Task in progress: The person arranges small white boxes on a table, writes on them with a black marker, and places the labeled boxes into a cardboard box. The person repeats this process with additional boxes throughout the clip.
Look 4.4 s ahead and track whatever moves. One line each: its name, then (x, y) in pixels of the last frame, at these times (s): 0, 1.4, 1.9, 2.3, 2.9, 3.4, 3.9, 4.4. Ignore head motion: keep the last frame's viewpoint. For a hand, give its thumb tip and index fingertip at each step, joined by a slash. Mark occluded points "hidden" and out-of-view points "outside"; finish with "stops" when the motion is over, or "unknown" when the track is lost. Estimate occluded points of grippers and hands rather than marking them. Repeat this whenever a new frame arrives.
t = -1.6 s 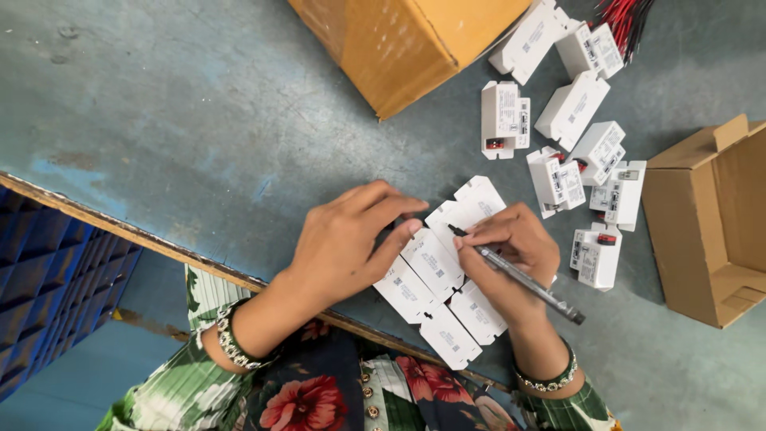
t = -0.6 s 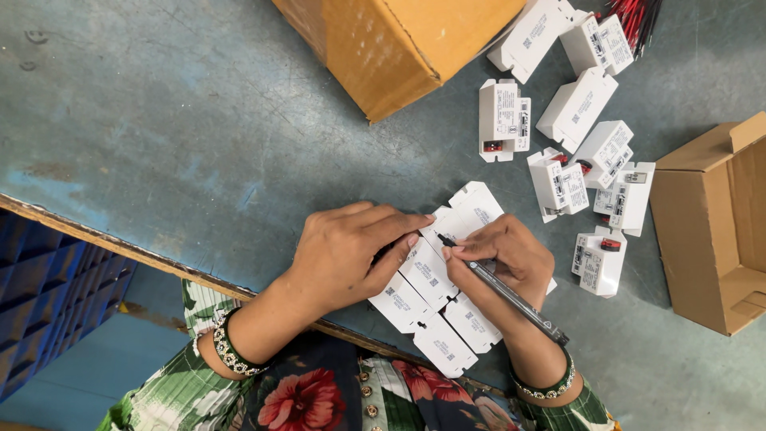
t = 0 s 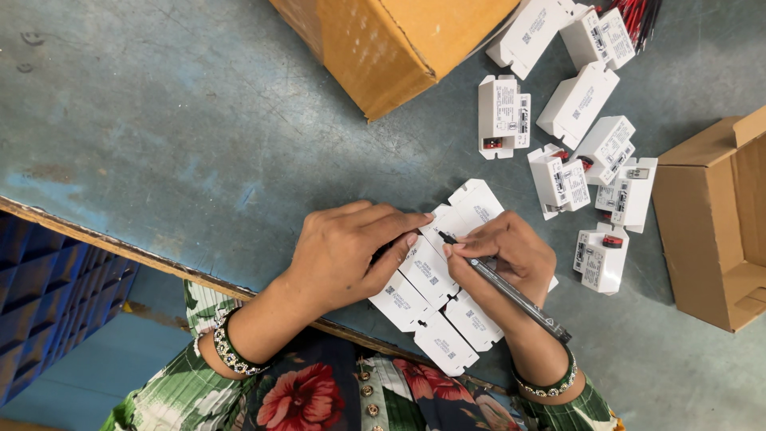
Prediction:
black marker pen: (506, 289) (508, 290) (506, 286) (508, 289) (509, 285) (510, 288) (553, 268) (530, 271)
left hand: (414, 237)/(425, 220) (414, 239)/(424, 224) (412, 239)/(422, 224) (411, 238)/(422, 223) (411, 238)/(421, 224) (411, 239)/(421, 225) (419, 226)/(430, 207) (435, 226)/(448, 209)
right hand: (449, 253)/(459, 250) (453, 253)/(465, 250) (451, 251)/(462, 247) (450, 253)/(462, 251) (451, 247)/(465, 244) (454, 252)/(466, 249) (487, 230)/(505, 232) (472, 235)/(485, 231)

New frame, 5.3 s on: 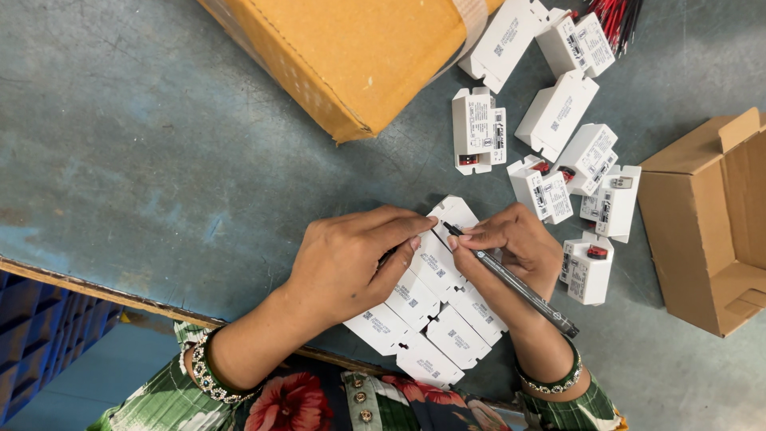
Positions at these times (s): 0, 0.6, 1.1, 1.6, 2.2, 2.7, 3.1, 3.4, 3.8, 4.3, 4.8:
black marker pen: (512, 280) (514, 279) (518, 280) (515, 280) (515, 277) (517, 280) (519, 275) (519, 278) (519, 278) (555, 267) (577, 320)
left hand: (413, 238)/(429, 221) (413, 239)/(429, 221) (411, 241)/(427, 221) (412, 241)/(428, 221) (411, 241)/(428, 221) (411, 241)/(428, 221) (414, 243)/(429, 221) (415, 243)/(429, 221) (413, 244)/(428, 222) (409, 227)/(425, 207) (401, 371)/(411, 354)
right hand: (454, 247)/(467, 240) (458, 245)/(469, 240) (459, 243)/(473, 242) (459, 242)/(471, 240) (457, 239)/(470, 235) (458, 241)/(473, 238) (459, 234)/(476, 233) (457, 237)/(475, 239) (458, 239)/(475, 240) (484, 220)/(502, 224) (533, 264)/(550, 273)

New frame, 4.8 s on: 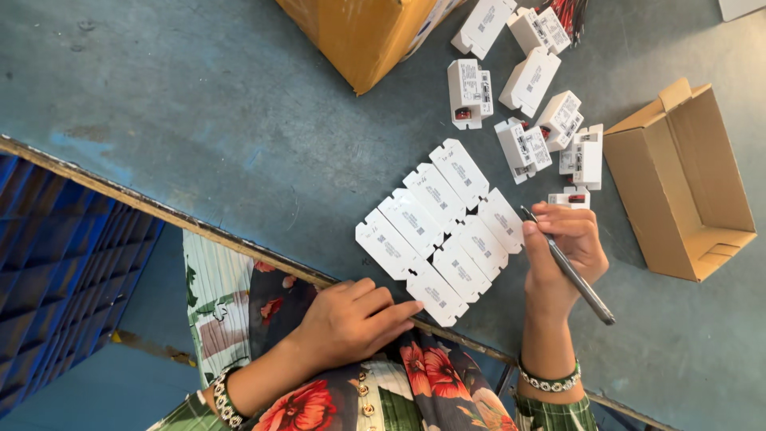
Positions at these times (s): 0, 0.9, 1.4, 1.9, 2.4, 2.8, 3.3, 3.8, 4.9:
black marker pen: (569, 267) (526, 261) (485, 326) stops
left hand: (410, 324)/(419, 304) (411, 286)/(411, 263) (411, 290)/(404, 273) stops
right hand: (525, 222)/(541, 227) (482, 225)/(492, 222) (430, 289)/(448, 294) (427, 285)/(448, 294) stops

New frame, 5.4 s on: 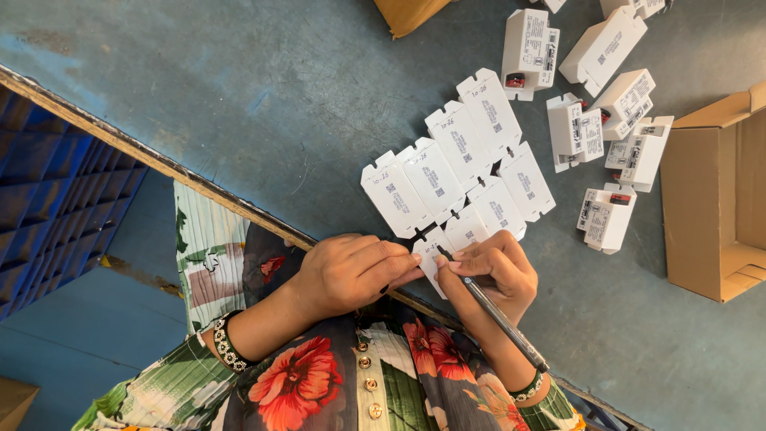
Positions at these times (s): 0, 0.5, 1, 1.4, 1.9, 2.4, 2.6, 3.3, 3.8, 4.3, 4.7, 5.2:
black marker pen: (493, 310) (494, 312) (516, 302) (503, 301) (506, 300) (510, 299) (510, 298) (506, 300) (510, 297) stops
left hand: (417, 273)/(412, 258) (417, 274)/(412, 257) (436, 311)/(441, 229) (444, 306)/(444, 225) (441, 299)/(442, 224) stops
right hand: (439, 261)/(460, 270) (440, 263)/(461, 275) (462, 251)/(484, 263) (451, 251)/(471, 264) (453, 252)/(473, 264) (454, 252)/(475, 262) (455, 251)/(478, 262) (455, 253)/(474, 263) (458, 253)/(475, 258) stops

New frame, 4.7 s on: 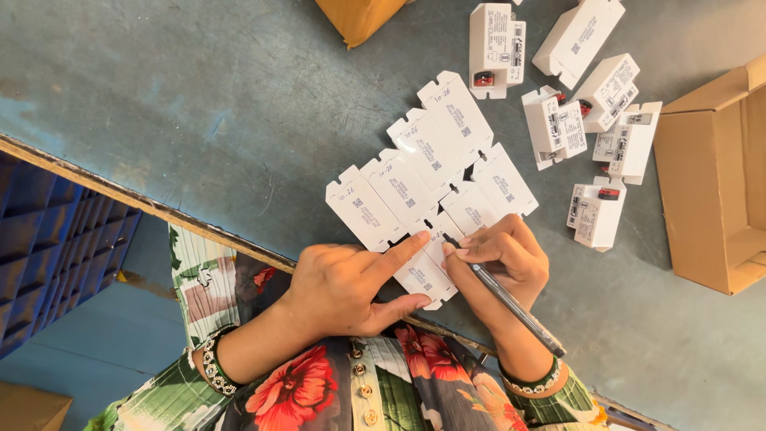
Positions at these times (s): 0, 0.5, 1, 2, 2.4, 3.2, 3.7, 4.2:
black marker pen: (504, 296) (505, 297) (535, 271) (522, 275) (521, 276) (523, 272) stops
left hand: (426, 304)/(424, 233) (425, 304)/(423, 233) (450, 294)/(444, 207) (452, 288)/(441, 203) stops
right hand: (448, 250)/(471, 258) (447, 250)/(469, 260) (471, 224)/(495, 232) (459, 230)/(484, 239) (459, 229)/(483, 238) (462, 223)/(487, 234) stops

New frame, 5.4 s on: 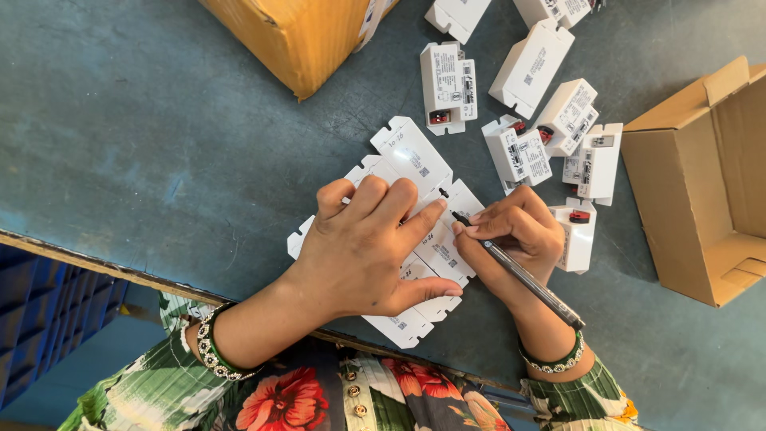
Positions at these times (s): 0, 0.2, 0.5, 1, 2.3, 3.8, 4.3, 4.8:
black marker pen: (518, 271) (518, 271) (521, 271) (523, 269) (527, 269) (570, 249) (517, 244) (485, 257)
left hand: (458, 293)/(437, 205) (460, 293)/(438, 204) (459, 291)/(434, 203) (460, 289)/(437, 200) (458, 291)/(436, 203) (409, 270)/(401, 200) (389, 267)/(393, 238) (388, 274)/(389, 246)
right hand: (456, 225)/(479, 235) (457, 225)/(480, 235) (459, 228)/(477, 235) (463, 225)/(479, 231) (464, 223)/(483, 229) (539, 218)/(541, 205) (483, 255)/(506, 227) (448, 265)/(469, 250)

